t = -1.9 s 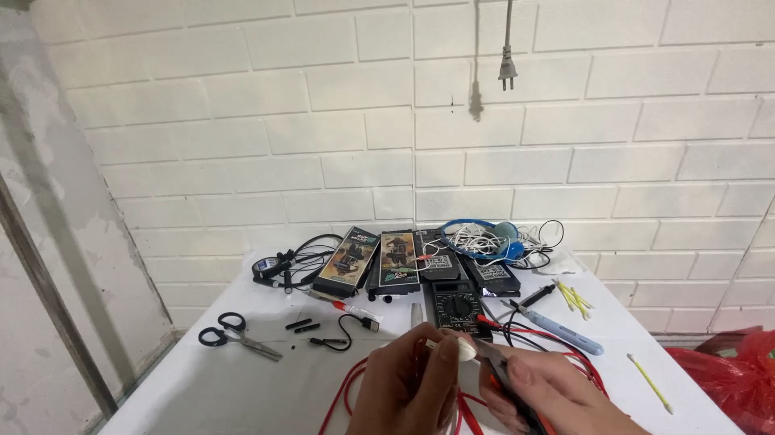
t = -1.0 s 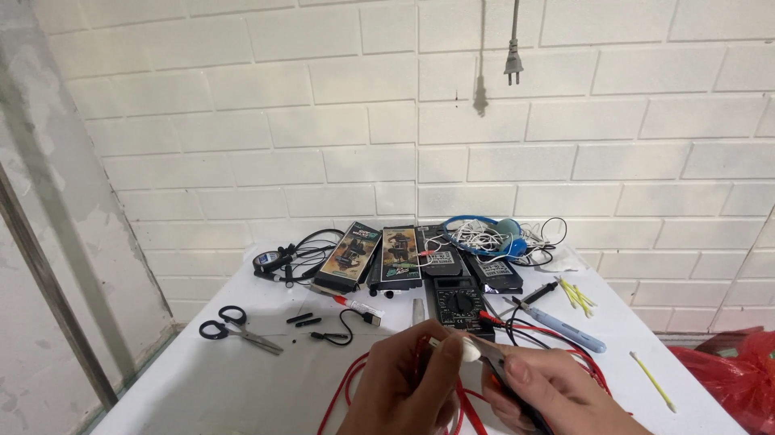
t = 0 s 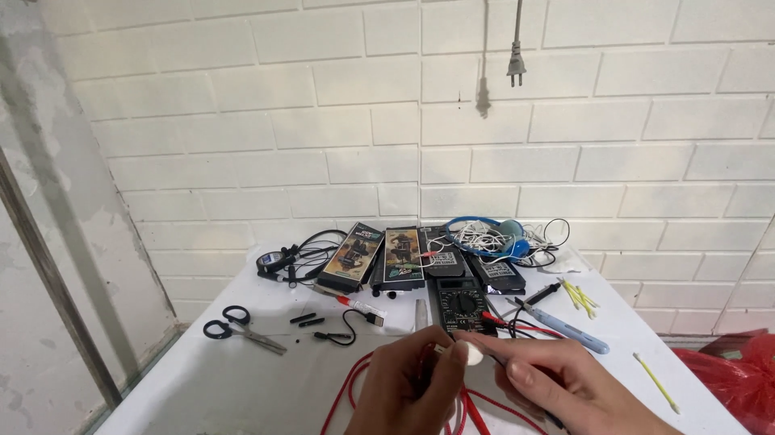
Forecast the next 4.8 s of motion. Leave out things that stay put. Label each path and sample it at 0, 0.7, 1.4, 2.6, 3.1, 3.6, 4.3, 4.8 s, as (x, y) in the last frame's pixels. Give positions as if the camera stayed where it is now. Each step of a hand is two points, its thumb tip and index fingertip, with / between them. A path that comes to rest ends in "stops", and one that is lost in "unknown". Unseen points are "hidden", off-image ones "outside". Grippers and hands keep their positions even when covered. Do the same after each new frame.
white earbud: (471, 354) (473, 355) (475, 356) (475, 355) (487, 370) (469, 327) (486, 381) (482, 362)
orange and black utility knife: (533, 396) (529, 399) (533, 398) (534, 398) (562, 374) (573, 379) (580, 354) (502, 420)
left hand: (472, 340)/(466, 376) (473, 340)/(463, 380) (476, 341)/(465, 381) (475, 343)/(472, 379) (475, 361)/(470, 398) (455, 341)/(462, 350) (472, 379)/(465, 408) (477, 376)/(485, 368)
right hand: (508, 365)/(458, 333) (504, 369)/(459, 337) (510, 362)/(458, 336) (509, 367)/(460, 335) (525, 306)/(478, 304) (516, 333)/(491, 325) (547, 297)/(530, 287) (507, 351)/(495, 342)

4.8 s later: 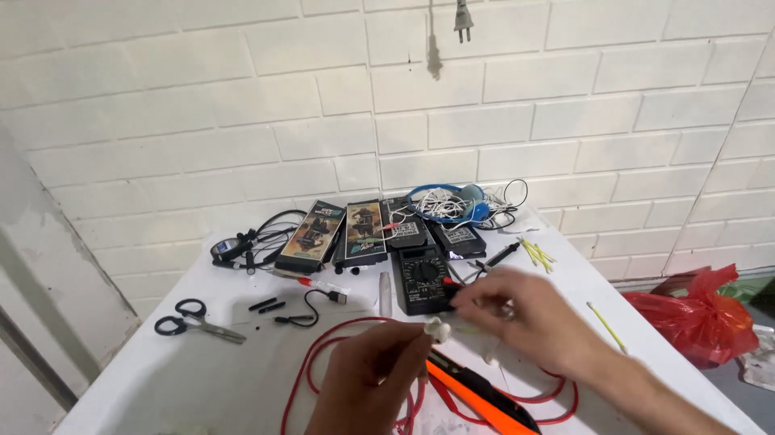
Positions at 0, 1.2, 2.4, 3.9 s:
white earbud: (437, 329) (378, 303) (404, 326) (414, 336)
small translucent plastic bottle: (385, 294) hidden (469, 307) (419, 327)
left hand: (432, 343)/(441, 334) (372, 316)/(392, 327) (391, 339)/(395, 327) (397, 369)/(401, 344)
right hand: (464, 314)/(453, 306) (390, 293)/(394, 295) (462, 294)/(488, 339) (421, 317)/(467, 344)

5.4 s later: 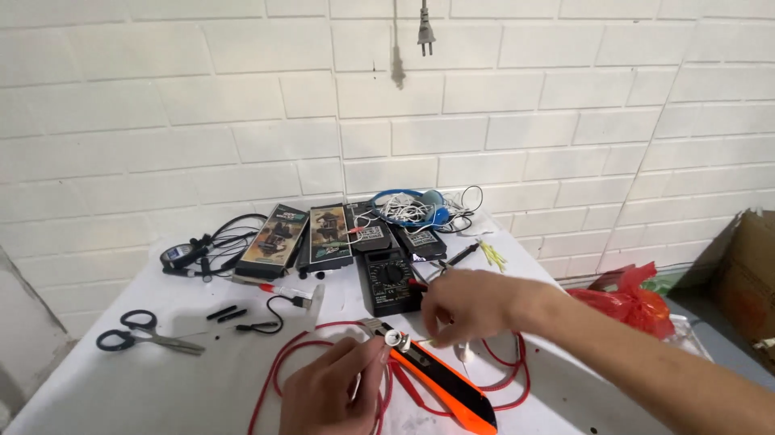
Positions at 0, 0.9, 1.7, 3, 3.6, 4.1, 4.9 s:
white earbud: (395, 340) (407, 353) (407, 357) (415, 366) stops
yellow cotton swab: (426, 341) (434, 275) (411, 333) (413, 340) (416, 335) (409, 346) (408, 342)
left hand: (379, 353)/(384, 352) (392, 370)/(395, 359) (394, 381)/(396, 371) (404, 390)/(399, 390) stops
right hand: (438, 337)/(442, 340) (431, 284)/(416, 286) (403, 347)/(410, 349) (405, 342)/(418, 350) (408, 340)/(429, 352) (399, 356)/(418, 367) (397, 358)/(409, 366)

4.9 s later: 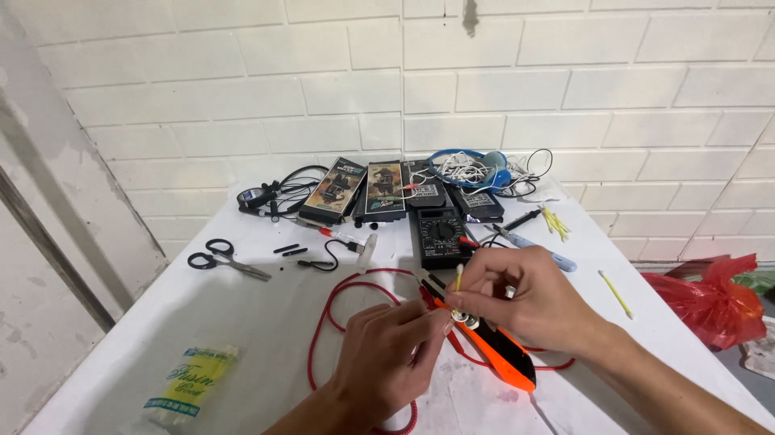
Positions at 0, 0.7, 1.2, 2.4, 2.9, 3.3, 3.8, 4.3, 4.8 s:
white earbud: (461, 317) (464, 317) (464, 317) (466, 319) (466, 316) (456, 341) (427, 364) (431, 367) (430, 370)
yellow cotton swab: (458, 286) (469, 277) (460, 289) (458, 289) (466, 274) (471, 302) (450, 342) (457, 346) (458, 349)
left hand: (446, 330)/(444, 328) (451, 333)/(447, 332) (449, 333)/(447, 332) (450, 331)/(445, 336) (449, 329)/(446, 333) (435, 343)/(428, 356) (415, 362)/(419, 354) (416, 361)/(421, 355) (420, 364)/(419, 363)
right hand: (446, 299)/(457, 308) (458, 284)/(475, 291) (451, 296)/(468, 303) (450, 298)/(469, 304) (459, 293)/(471, 294) (466, 314)/(465, 311) (442, 353)/(444, 353) (448, 358)/(453, 357) (447, 362)/(456, 361)

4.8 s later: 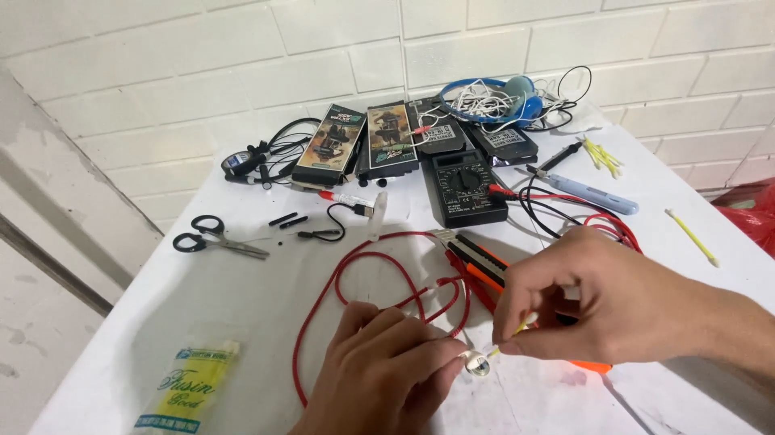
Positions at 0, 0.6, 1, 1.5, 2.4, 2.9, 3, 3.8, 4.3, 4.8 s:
white earbud: (476, 362) (475, 357) (477, 361) (476, 361) (479, 357) (477, 367) (482, 368) (469, 326) (451, 294) (449, 295)
yellow cotton swab: (511, 335) (508, 342) (515, 329) (505, 344) (506, 337) (522, 319) (525, 320) (521, 260) (533, 270) (529, 275)
left hand: (462, 356)/(459, 353) (456, 354)/(449, 361) (457, 358)/(457, 359) (455, 354)/(449, 367) (449, 391)/(462, 348) (477, 396)/(490, 358) (482, 397)/(500, 366) (474, 337)/(479, 307) (464, 285)/(453, 273) (464, 291)/(453, 276)
right hand: (498, 353)/(510, 351) (495, 354)/(509, 357) (502, 342)/(518, 344) (491, 363)/(502, 355) (492, 346)/(504, 342) (512, 332)/(524, 335) (513, 334)/(526, 334) (510, 264)/(522, 260) (528, 280)/(533, 269) (522, 286)/(531, 271)

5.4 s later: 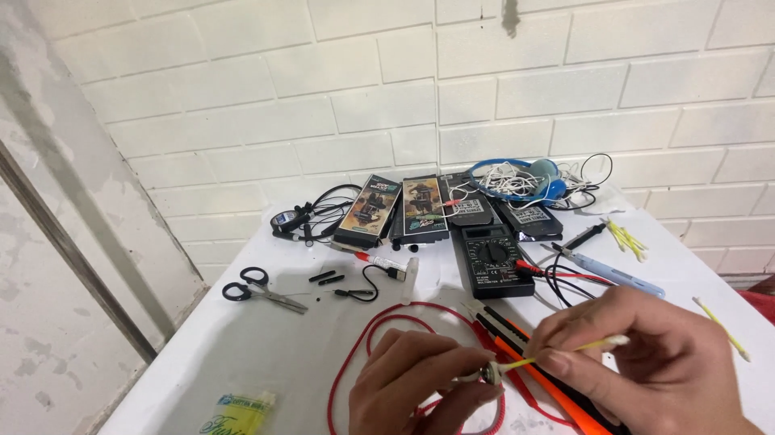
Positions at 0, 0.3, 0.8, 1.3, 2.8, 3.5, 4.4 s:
white earbud: (487, 373) (490, 368) (494, 373) (486, 366) (495, 418) stops
yellow cotton swab: (557, 355) (555, 345) (564, 342) (552, 345) (533, 393) (528, 405) (521, 411)
left hand: (501, 372)/(489, 356) (501, 374)/(493, 353) (508, 381)/(492, 359) (496, 371)/(488, 347) (493, 434)/(499, 430) (501, 434)/(502, 416) (494, 434)/(478, 426)
right hand: (552, 360)/(561, 346) (544, 352)/(558, 349) (555, 344)/(568, 354) (537, 352)/(546, 348) (517, 401)/(559, 404) (513, 414)/(550, 412) (510, 419)/(515, 419)

